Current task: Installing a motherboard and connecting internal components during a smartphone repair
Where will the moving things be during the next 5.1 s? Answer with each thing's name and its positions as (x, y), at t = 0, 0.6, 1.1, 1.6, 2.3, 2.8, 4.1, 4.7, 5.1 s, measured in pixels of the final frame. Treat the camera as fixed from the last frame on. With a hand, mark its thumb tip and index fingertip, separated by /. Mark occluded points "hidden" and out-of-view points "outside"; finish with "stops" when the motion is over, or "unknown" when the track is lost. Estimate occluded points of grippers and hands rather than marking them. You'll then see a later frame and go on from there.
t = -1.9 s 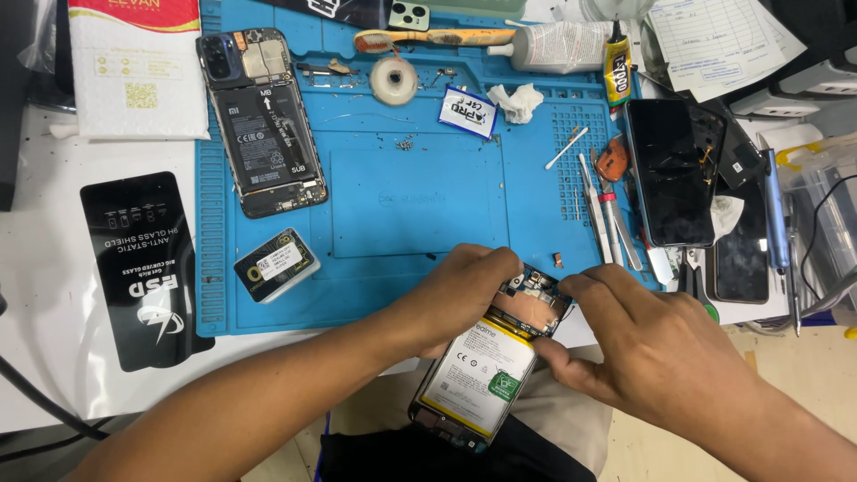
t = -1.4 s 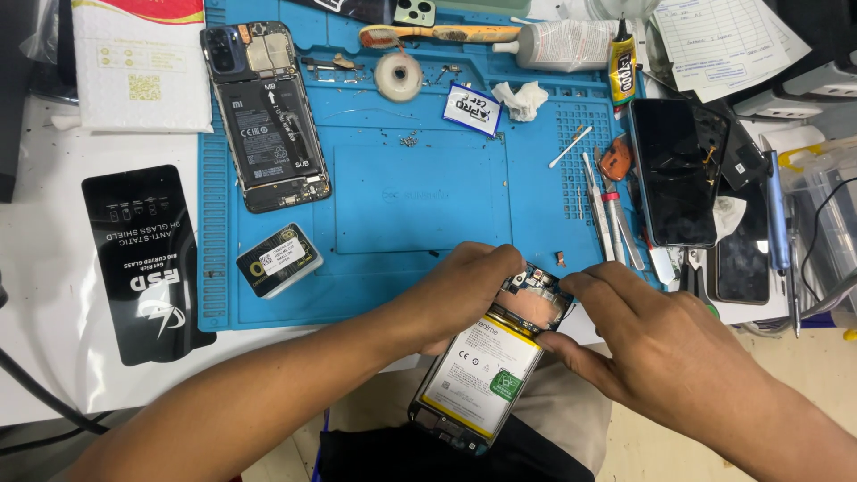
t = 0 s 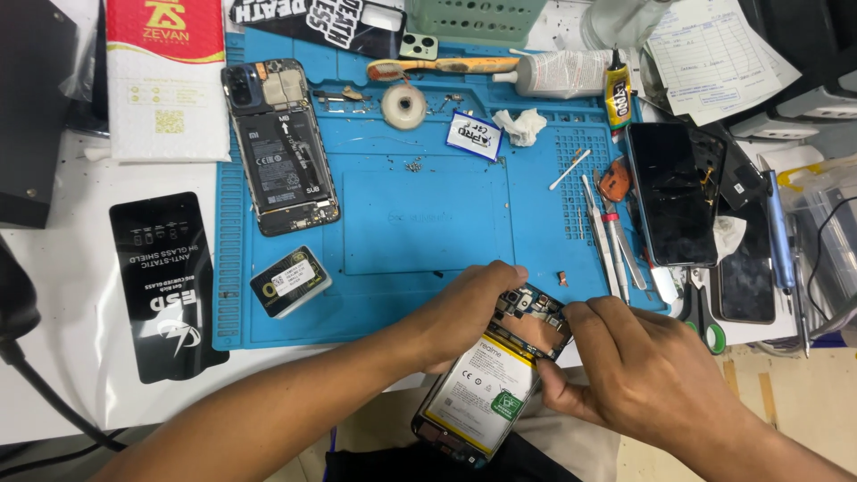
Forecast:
opened smartphone with yellow-edged battery: (493, 372) (472, 261) (474, 197) (481, 224) (497, 291) (495, 298) (510, 317) (527, 304) (514, 305)
left hand: (521, 273)/(520, 314) (475, 222)/(495, 167) (486, 163)/(502, 111) (484, 145)/(555, 203) (514, 211)/(541, 248) (512, 214)/(503, 244) (503, 277)/(529, 251) (515, 295)/(541, 259) (529, 231)/(568, 279)
right hand: (541, 360)/(576, 313) (521, 240)/(551, 190) (510, 186)/(545, 123) (521, 213)/(556, 149) (540, 270)/(569, 224) (533, 275)/(562, 228) (557, 292)/(581, 243) (579, 276)/(607, 219) (568, 280)/(591, 235)

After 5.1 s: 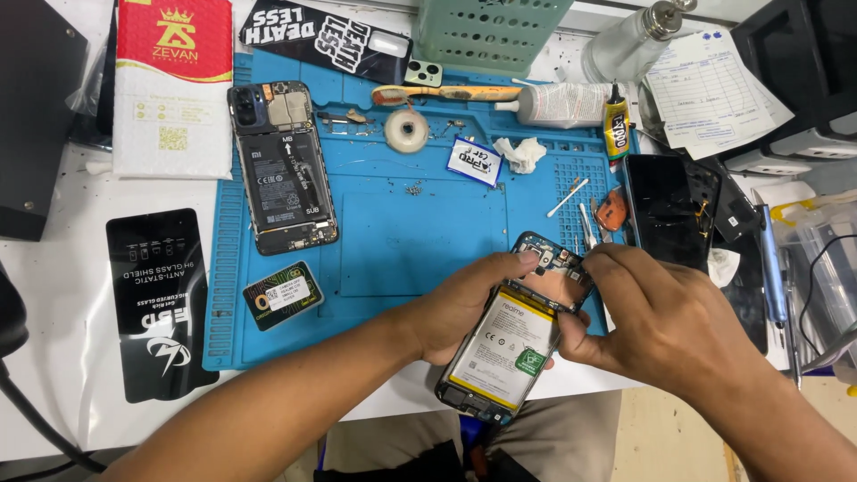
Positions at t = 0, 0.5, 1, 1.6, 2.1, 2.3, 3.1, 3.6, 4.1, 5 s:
opened smartphone with yellow-edged battery: (516, 328) (508, 336) (513, 335) (515, 344) (519, 347) (519, 345) (521, 339) (524, 333) (525, 333) (519, 338)
left hand: (532, 257)/(569, 304) (521, 262)/(558, 308) (519, 264)/(525, 302) (521, 289)/(525, 308) (521, 287)/(529, 308) (519, 284)/(536, 304) (543, 315)/(541, 321) (538, 313)/(565, 308) (542, 315)/(584, 294) (547, 308)/(561, 301)
right hand: (569, 305)/(593, 263) (563, 312)/(584, 291) (564, 315)/(587, 283) (571, 327)/(601, 294) (573, 331)/(603, 291) (571, 332)/(599, 291) (573, 324)/(596, 282) (579, 322)/(603, 270) (620, 305)/(609, 305) (578, 299)/(576, 264)

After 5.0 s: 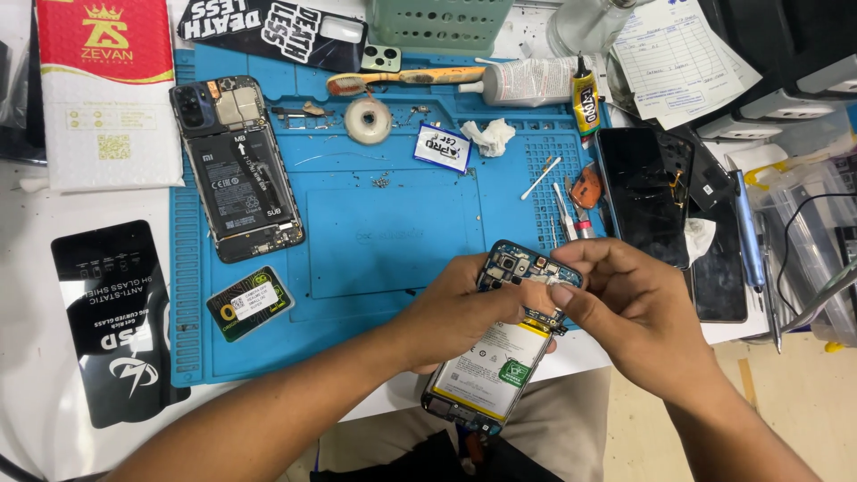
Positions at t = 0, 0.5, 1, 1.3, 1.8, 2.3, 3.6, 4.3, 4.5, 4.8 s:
opened smartphone with yellow-edged battery: (501, 337) (499, 338) (499, 340) (493, 342) (497, 343) (493, 311) (507, 293) stops
left hand: (527, 305)/(541, 296) (519, 302)/(517, 301) (529, 302)/(529, 305) (526, 309)/(529, 315) (522, 307)/(521, 305) (498, 271)/(535, 257) (500, 259)/(521, 250) (498, 259)/(509, 258) (499, 260)/(514, 256) (514, 276)/(532, 248)
right hand: (557, 293)/(555, 255) (555, 294)/(554, 244) (551, 281)/(545, 250) (527, 274)/(526, 265) (530, 272)/(531, 254) (533, 340)/(521, 286) (520, 339)/(507, 318) (518, 343)/(505, 324) (518, 343)/(507, 322) (518, 343)/(509, 315)

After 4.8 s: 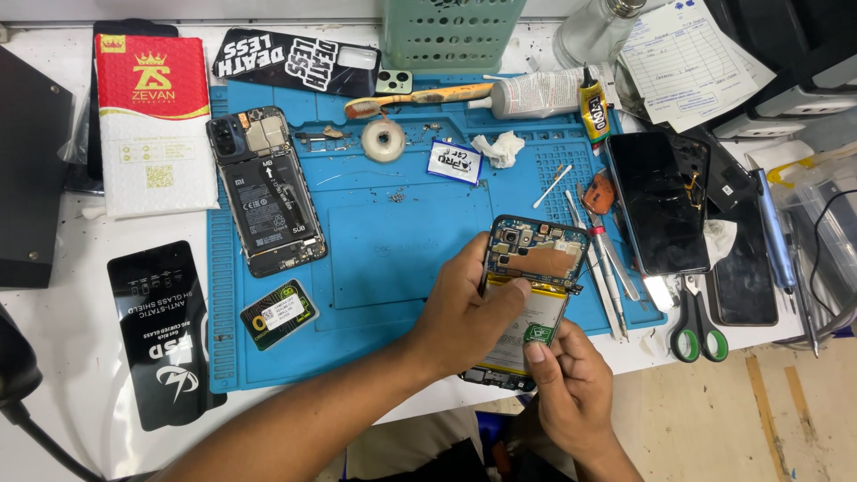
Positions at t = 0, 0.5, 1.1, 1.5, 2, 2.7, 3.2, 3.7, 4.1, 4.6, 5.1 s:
left hand: (526, 282)/(544, 255) (519, 278)/(545, 260) (521, 280)/(545, 262) (526, 286)/(551, 263) (530, 292)/(545, 266) (514, 273)/(521, 255) (520, 285)/(532, 263) (521, 290)/(548, 270) (523, 292)/(539, 273) stops
right hand: (536, 349)/(527, 322) (531, 351)/(521, 329) (580, 296)/(525, 280) (566, 303)/(528, 307) (554, 305)/(531, 305) (567, 311)/(553, 322) (569, 307)/(564, 323) (581, 307)/(573, 312) (593, 293)/(606, 270) (575, 300)/(600, 260) (587, 292)/(597, 278)

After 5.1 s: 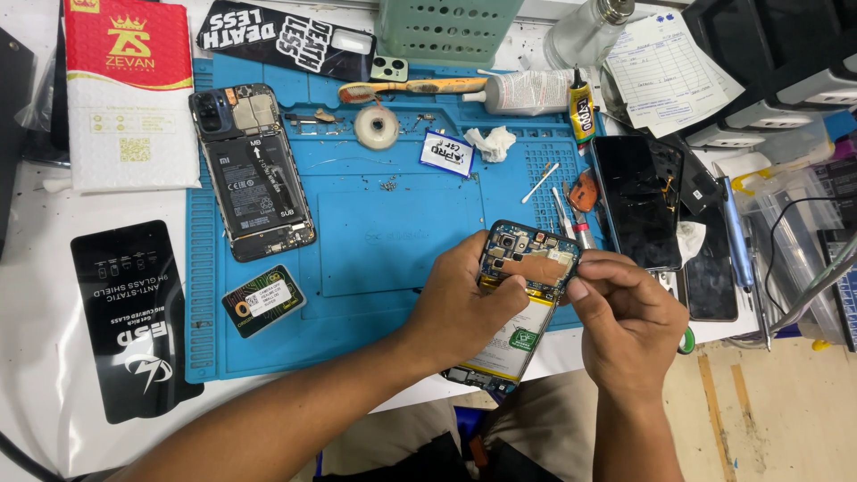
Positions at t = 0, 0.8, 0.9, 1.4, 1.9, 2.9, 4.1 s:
opened smartphone with yellow-edged battery: (513, 309) (513, 311) (513, 311) (519, 315) (523, 317) (529, 316) (532, 319)
left hand: (518, 280)/(527, 268) (519, 285)/(534, 270) (520, 286)/(532, 272) (524, 291)/(543, 277) (527, 294)/(537, 283) (530, 300)/(535, 285) (531, 305)/(527, 295)
right hand: (575, 284)/(585, 270) (571, 283)/(589, 269) (570, 284)/(590, 270) (577, 291)/(606, 292) (594, 290)/(601, 279) (591, 280)/(608, 267) (600, 292)/(611, 276)

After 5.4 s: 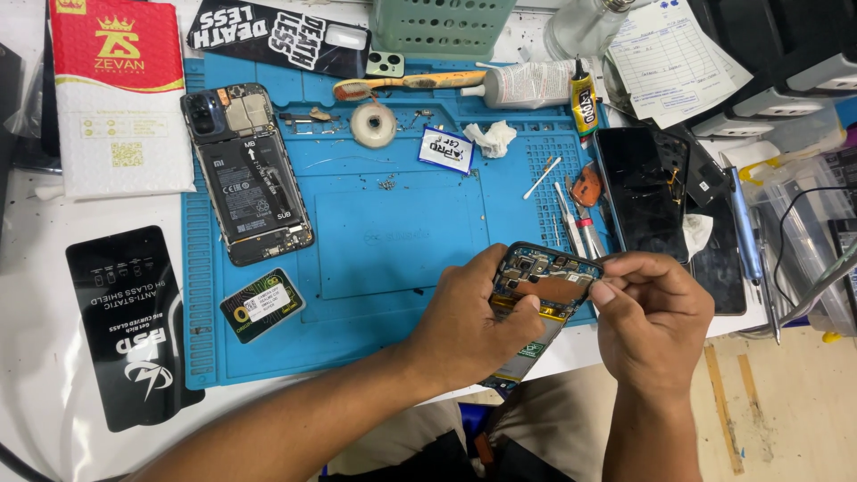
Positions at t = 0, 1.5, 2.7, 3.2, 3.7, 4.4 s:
opened smartphone with yellow-edged battery: (533, 316) (534, 316) (522, 311) (505, 297) (501, 298) (497, 303)
left hand: (532, 302)/(531, 292) (533, 301)/(538, 290) (527, 288)/(544, 265) (519, 261)/(517, 247) (523, 270)/(538, 248) (521, 275)/(529, 253)
right hand: (599, 285)/(613, 266) (599, 282)/(615, 268) (570, 306)/(572, 267) (508, 331)/(502, 296) (504, 332)/(499, 290) (494, 343)/(515, 279)

